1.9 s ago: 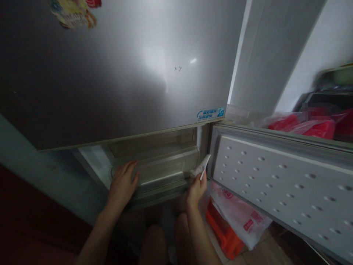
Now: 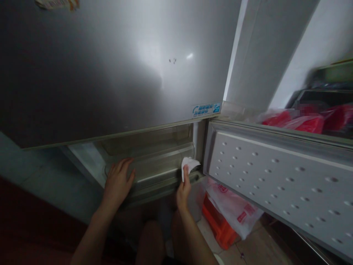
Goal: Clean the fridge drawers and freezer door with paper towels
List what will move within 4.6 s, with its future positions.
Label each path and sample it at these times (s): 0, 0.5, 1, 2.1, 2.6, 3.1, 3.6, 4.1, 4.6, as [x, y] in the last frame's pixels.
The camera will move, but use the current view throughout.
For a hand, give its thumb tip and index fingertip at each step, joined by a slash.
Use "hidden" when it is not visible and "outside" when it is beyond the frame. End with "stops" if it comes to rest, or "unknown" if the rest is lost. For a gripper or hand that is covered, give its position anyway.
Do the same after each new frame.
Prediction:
white paper towel: [189, 166] [192, 157] [195, 157] [194, 161] [191, 160] [189, 156] [186, 153] [185, 155] [178, 175]
clear plastic fridge drawer: [149, 162] [149, 161] [149, 161] [152, 162] [153, 161] [153, 153] [152, 150] stops
left hand: [134, 169]/[133, 159] [134, 169]/[133, 160] [134, 169]/[134, 160] [137, 180]/[127, 166] [142, 179]/[124, 171] [141, 174]/[125, 165] [140, 170]/[127, 161] stops
right hand: [183, 181]/[185, 167] [185, 174]/[187, 159] [188, 172]/[191, 158] [190, 177]/[190, 162] [186, 174]/[186, 161] [185, 169]/[184, 156] [185, 166]/[183, 153] [186, 171]/[183, 156] [186, 179]/[181, 172]

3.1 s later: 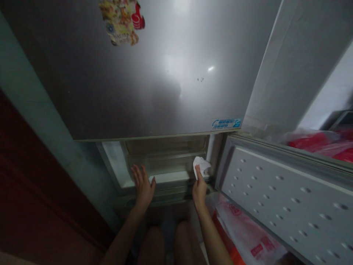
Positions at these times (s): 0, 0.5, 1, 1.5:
white paper towel: [202, 167] [199, 163] [198, 165] [190, 185]
right hand: [196, 179]/[197, 166] [196, 176]/[195, 163] [197, 182]/[195, 166] [197, 190]/[192, 181]

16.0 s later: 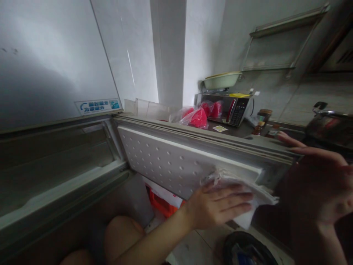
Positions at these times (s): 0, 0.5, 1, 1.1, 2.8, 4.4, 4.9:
white paper towel: [245, 195] [131, 153] [163, 165] [181, 174] [179, 177] [138, 173] [131, 166]
left hand: [233, 211]/[252, 207] [136, 164]/[138, 154] [167, 182]/[173, 169] [182, 190]/[193, 180] [181, 190]/[190, 181] [134, 167]/[137, 169] [127, 163]/[129, 164]

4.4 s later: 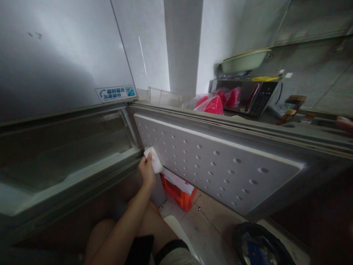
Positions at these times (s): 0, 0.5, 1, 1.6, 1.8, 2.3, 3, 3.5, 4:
white paper towel: [154, 160] [147, 153] [207, 181] [215, 194] [175, 169] [155, 158] [247, 215] [158, 153] [191, 167]
left hand: [150, 154]/[152, 156] [144, 150]/[145, 151] [215, 190]/[213, 188] [216, 204]/[213, 202] [180, 176]/[180, 176] [160, 158]/[160, 158] [239, 221]/[234, 222] [162, 158]/[162, 160] [202, 179]/[203, 180]

